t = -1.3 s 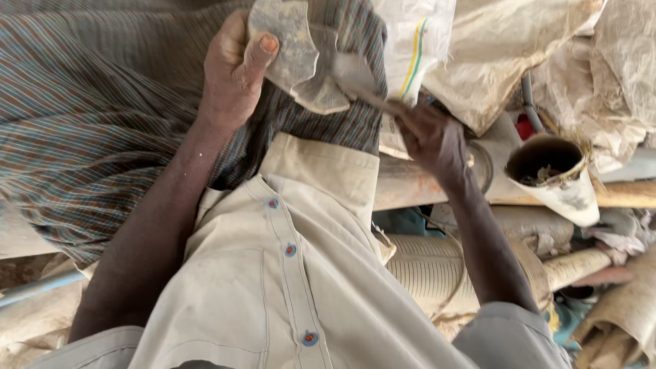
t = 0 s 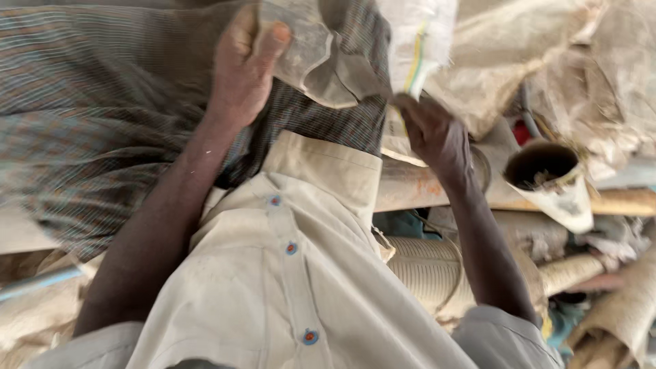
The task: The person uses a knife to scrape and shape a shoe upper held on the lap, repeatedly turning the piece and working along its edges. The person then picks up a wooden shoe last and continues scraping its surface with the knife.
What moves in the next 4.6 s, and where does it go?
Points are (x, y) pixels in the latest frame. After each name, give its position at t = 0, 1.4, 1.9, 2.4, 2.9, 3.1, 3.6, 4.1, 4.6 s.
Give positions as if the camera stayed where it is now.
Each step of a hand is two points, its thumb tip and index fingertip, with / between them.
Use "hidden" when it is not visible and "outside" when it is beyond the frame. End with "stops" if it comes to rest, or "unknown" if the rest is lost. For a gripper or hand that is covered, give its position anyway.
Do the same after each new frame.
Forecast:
green-handled knife: (390, 99) (399, 86) (381, 106) (379, 112) (376, 112) (377, 113) (378, 109) (390, 96) (399, 96)
broken grey plastic piece: (318, 53) (319, 53) (319, 60) (327, 60) (327, 62) (332, 62) (327, 63) (320, 54) (321, 51)
left hand: (279, 38)/(287, 13) (285, 55)/(289, 31) (290, 68)/(284, 53) (298, 81)/(288, 62) (302, 84)/(288, 68) (300, 79)/(294, 60) (292, 65)/(287, 56) (295, 52)/(289, 39) (293, 48)/(292, 25)
right hand: (407, 110)/(403, 94) (409, 110)/(402, 98) (402, 119)/(398, 101) (396, 130)/(395, 112) (395, 134)/(392, 113) (395, 135)/(391, 118) (399, 128)/(399, 111) (405, 121)/(405, 106) (411, 123)/(405, 113)

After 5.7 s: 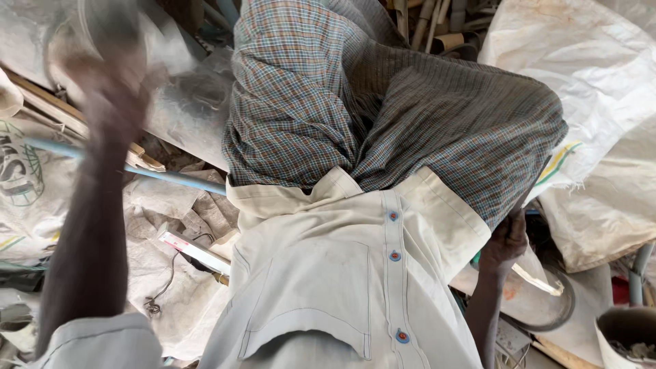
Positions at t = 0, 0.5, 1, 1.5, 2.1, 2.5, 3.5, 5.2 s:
green-handled knife: (521, 202) (507, 196) (496, 191) (487, 196) (497, 192) (490, 191) (626, 166) outside
broken grey plastic piece: (113, 36) (122, 50) hidden hidden hidden hidden hidden hidden
left hand: (169, 84)/(148, 88) (113, 98)/(97, 94) (189, 45)/(182, 21) outside (420, 69)/(408, 53) (399, 72)/(388, 57) (412, 82)/(404, 65) unknown
right hand: (507, 216)/(512, 203) (498, 219)/(506, 203) (488, 214)/(490, 206) (484, 218)/(483, 212) (490, 213)/(488, 207) (487, 208)/(489, 201) (637, 173)/(629, 158) outside

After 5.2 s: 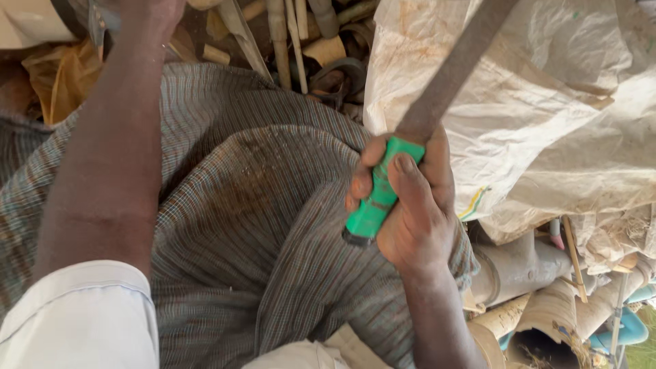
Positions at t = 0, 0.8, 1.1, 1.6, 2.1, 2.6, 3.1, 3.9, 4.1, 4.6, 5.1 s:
green-handled knife: (430, 105) outside (294, 367) (327, 319) (367, 309) outside outside outside (345, 348) outside (375, 291)
curved beige plastic piece: hidden outside outside outside outside outside outside outside outside outside (299, 283)
right hand: (401, 159)/(398, 130) outside outside/(323, 360) (320, 343)/(338, 319) (344, 339)/(348, 310) outside outside outside outside/(359, 334) outside (362, 316)/(380, 288)

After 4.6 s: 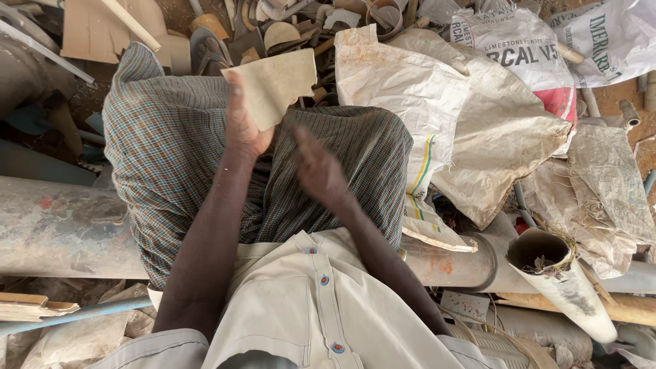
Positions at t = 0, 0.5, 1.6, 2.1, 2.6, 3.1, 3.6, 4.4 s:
green-handled knife: (292, 121) (321, 109) (277, 125) (308, 117) (288, 127) (284, 142) (318, 115) (309, 125)
curved beige plastic piece: (275, 86) (278, 81) (287, 86) (281, 89) (277, 87) (264, 80) (268, 69) (265, 68)
left hand: (231, 83)/(256, 65) (257, 84)/(254, 73) (261, 79)/(258, 67) (253, 81)/(261, 74) (248, 76)/(250, 67) (241, 74)/(239, 65) (246, 71)/(241, 59) (247, 79)/(238, 59)
right hand: (295, 150)/(294, 123) (319, 140)/(325, 117) (290, 150)/(293, 120) (297, 146)/(303, 119) (291, 144)/(294, 115) (295, 157)/(299, 132) (313, 151)/(322, 134) (308, 159)/(309, 141)

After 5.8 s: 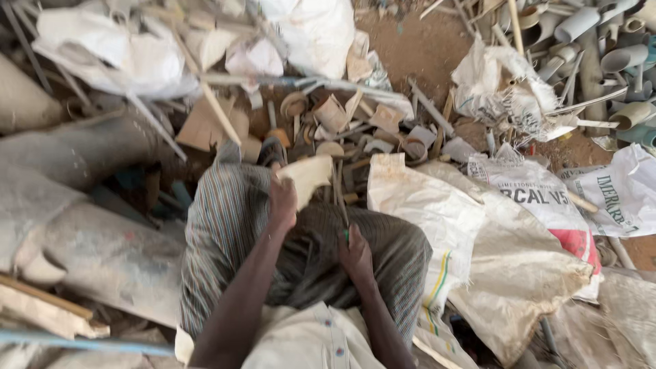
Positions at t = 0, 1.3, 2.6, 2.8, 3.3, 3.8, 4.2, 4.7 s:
green-handled knife: (343, 213) (360, 204) (384, 207) (377, 208) (364, 209) (357, 211) (324, 215) (324, 213)
curved beige plastic piece: (305, 177) (329, 204) (353, 204) (346, 206) (332, 212) (323, 201) (319, 201) (325, 203)
left hand: (290, 180)/(276, 169) (316, 182)/(315, 178) (329, 206)/(340, 208) (337, 215)/(342, 213) (324, 200)/(343, 198) (298, 186)/(325, 176) (300, 188)/(328, 182) (318, 195)/(332, 186)
right hand: (343, 235)/(348, 226) (350, 227)/(347, 218) (367, 215)/(369, 212) (362, 215)/(365, 213) (349, 217)/(350, 211) (347, 227)/(349, 213) (323, 244)/(323, 232) (323, 238)/(328, 231)

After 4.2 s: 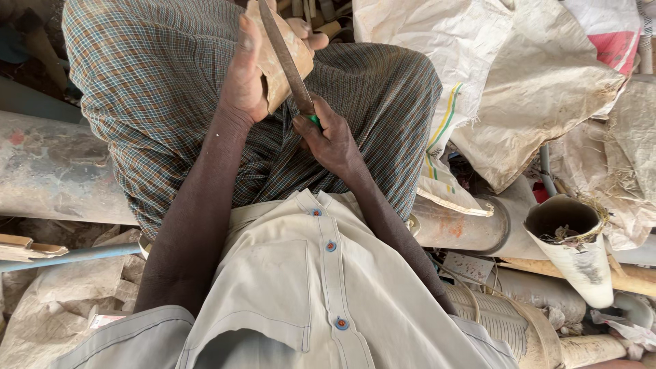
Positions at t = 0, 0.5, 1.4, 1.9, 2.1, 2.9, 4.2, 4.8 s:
green-handled knife: (292, 77) (292, 73) (302, 72) (310, 59) (297, 69) (284, 74) hidden (306, 58)
curved beige plastic piece: (279, 56) (291, 57) (292, 62) (288, 64) (286, 62) (280, 54) (279, 49) (252, 66)
left hand: (239, 36)/(291, 18) (275, 46)/(300, 24) (276, 49)/(310, 43) (269, 38)/(296, 35) (258, 39)/(304, 38) (245, 37)/(287, 21) (230, 28)/(256, 26) (261, 48)/(252, 44)
right hand: (295, 120)/(294, 101) (295, 111)/(301, 100) (307, 106)/(312, 87) (324, 85)/(320, 62) (308, 103)/(309, 81) (299, 106)/(303, 96) (300, 106)/(302, 83) (306, 96)/(315, 75)

